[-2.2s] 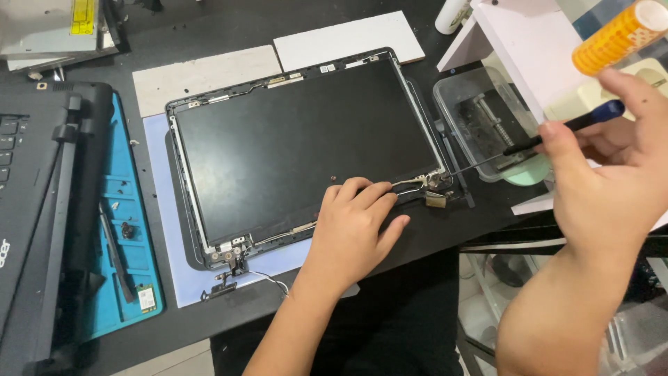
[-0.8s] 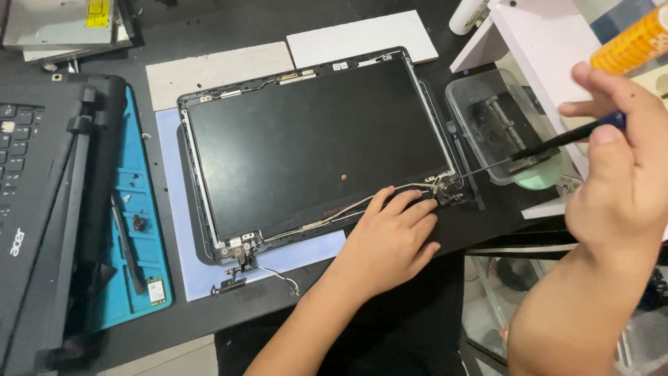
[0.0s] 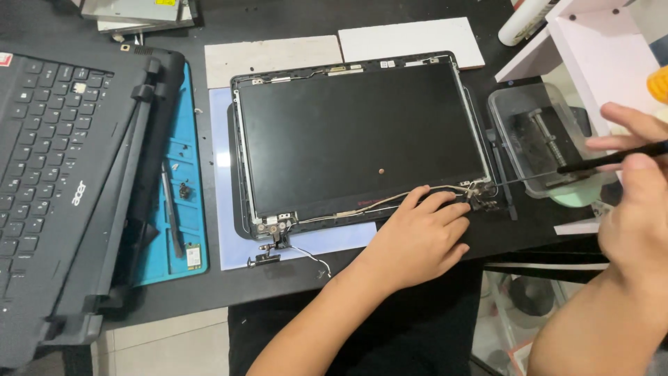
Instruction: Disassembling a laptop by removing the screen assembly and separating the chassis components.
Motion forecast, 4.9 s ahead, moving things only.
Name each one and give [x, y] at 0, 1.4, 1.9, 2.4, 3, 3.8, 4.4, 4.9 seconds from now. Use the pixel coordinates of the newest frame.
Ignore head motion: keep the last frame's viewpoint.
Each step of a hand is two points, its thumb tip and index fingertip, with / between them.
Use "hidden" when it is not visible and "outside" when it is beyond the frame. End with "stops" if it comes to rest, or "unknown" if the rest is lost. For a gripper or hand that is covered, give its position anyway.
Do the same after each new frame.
long screwdriver with black and blue handle: [584, 165] hidden hidden [496, 168] [475, 185] [493, 182] [438, 131] [415, 144]
laptop screen assembly with hinges: [360, 143] [360, 143] [360, 143] [360, 143] [360, 143] [360, 143] [348, 134] [344, 137]
left hand: [464, 251]/[459, 228] [391, 194]/[393, 192] [189, 184]/[193, 181] [207, 179]/[196, 183] [205, 181]/[190, 170] [276, 262]/[266, 255] [277, 260]/[272, 248] [280, 260]/[276, 251]

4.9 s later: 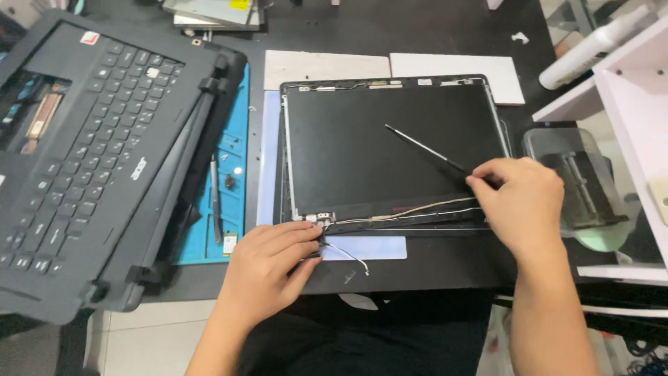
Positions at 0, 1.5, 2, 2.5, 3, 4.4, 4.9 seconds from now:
laptop screen assembly with hinges: [391, 149] [363, 156] stops
black keyboard palmrest panel: [78, 157] [78, 157] [78, 175] [80, 169] [101, 158] [415, 180] [428, 194]
black Acer screen bezel: [68, 146] [68, 146] [61, 162] [60, 156] outside [65, 163] [81, 200]
left hand: [315, 259]/[313, 250] outside outside outside outside outside unknown
right hand: [474, 179]/[480, 171] [207, 150]/[232, 133] [190, 144]/[216, 153] [179, 147]/[181, 136] [182, 129]/[172, 113] [502, 227]/[491, 191] [523, 248]/[512, 211]

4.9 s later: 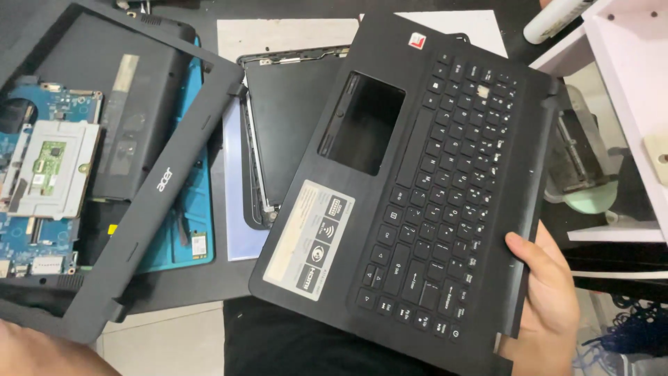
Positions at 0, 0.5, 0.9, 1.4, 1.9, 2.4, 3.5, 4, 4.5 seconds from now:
laptop screen assembly with hinges: [292, 120] [292, 120] [292, 120] [292, 120] [292, 120] [395, 120] [394, 115] [395, 112] [386, 112]
black keyboard palmrest panel: [412, 188] [435, 196] [529, 148] [149, 35] [133, 63] [132, 66] [133, 97] [127, 93] [133, 99]
black Acer screen bezel: [9, 214] [41, 314] stops
right hand: [511, 236]/[499, 197] [525, 233]/[511, 190] [598, 201]/[554, 130] [539, 171]/[545, 144] [491, 165]/[510, 152] [506, 189]/[521, 170] [522, 189]/[522, 180] [501, 132]/[520, 116] [468, 105]/[496, 104]

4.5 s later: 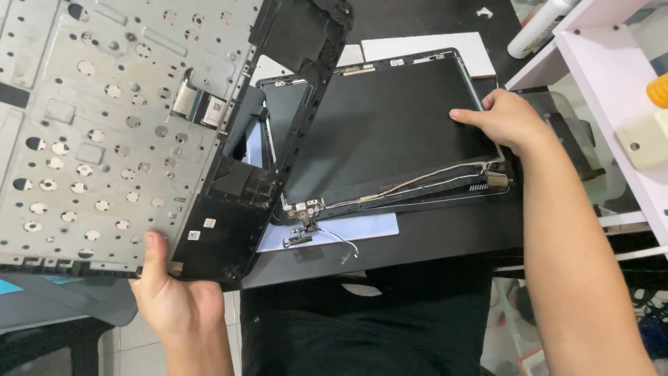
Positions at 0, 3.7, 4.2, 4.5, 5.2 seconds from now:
laptop screen assembly with hinges: [381, 131] hidden [615, 117] [599, 118] [595, 111]
black keyboard palmrest panel: [151, 131] [366, 151] [377, 159] stops
left hand: [152, 235]/[138, 206] [321, 243]/[334, 219] [354, 242]/[363, 220] [362, 241]/[368, 220] [362, 241]/[371, 219]

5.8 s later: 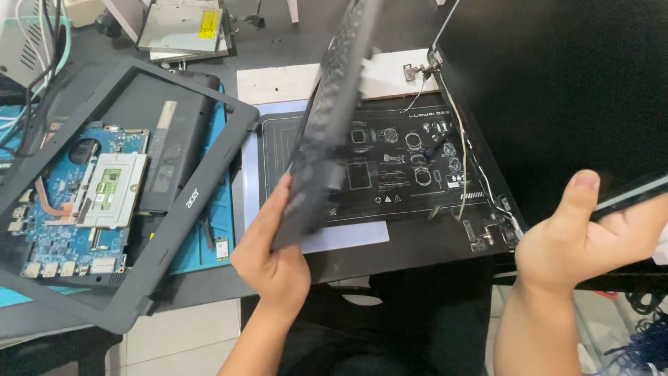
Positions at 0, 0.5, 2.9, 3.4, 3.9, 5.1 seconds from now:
laptop screen assembly with hinges: [564, 104] [567, 100] hidden [465, 37] hidden [215, 29]
black keyboard palmrest panel: [329, 120] [257, 141] [342, 184] stops
left hand: [291, 225]/[293, 195] [289, 228]/[284, 214] [265, 221]/[277, 210] [271, 216]/[239, 181] [302, 214]/[249, 173] [224, 142]/[99, 52]
right hand: [582, 181]/[590, 190] [594, 170]/[610, 155] unknown

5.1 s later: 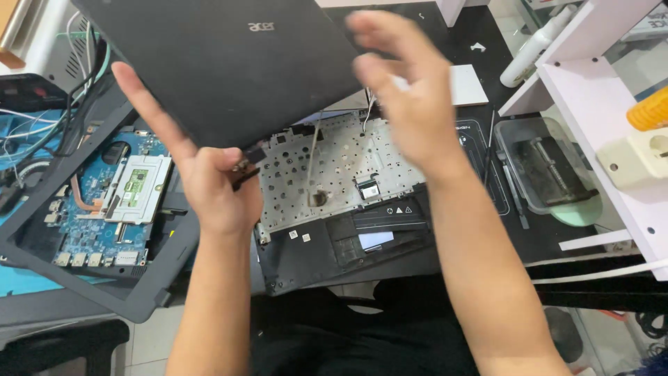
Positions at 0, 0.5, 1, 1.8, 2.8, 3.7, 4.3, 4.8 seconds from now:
laptop screen assembly with hinges: [235, 57] [284, 75] [300, 63] [338, 64] [351, 79] [400, 43] [395, 35] [392, 31]
black keyboard palmrest panel: [353, 198] [357, 204] [366, 196] [379, 187] [391, 203] [391, 139] [386, 130] [386, 125]
left hand: [240, 160]/[130, 79] [194, 160]/[149, 90] [178, 132]/[154, 77] [173, 76]/[197, 23] [201, 64]/[255, 74] [207, 30]/[261, 31] [220, 53]/[232, 46] [215, 57]/[229, 62]
right hand: [360, 73]/[363, 32] [413, 133]/[440, 114] [455, 113]/[451, 106] [529, 99]/[532, 99] [514, 126]/[536, 78] [553, 97]/[592, 60] [550, 82]/[586, 55] [592, 62]/[581, 17]

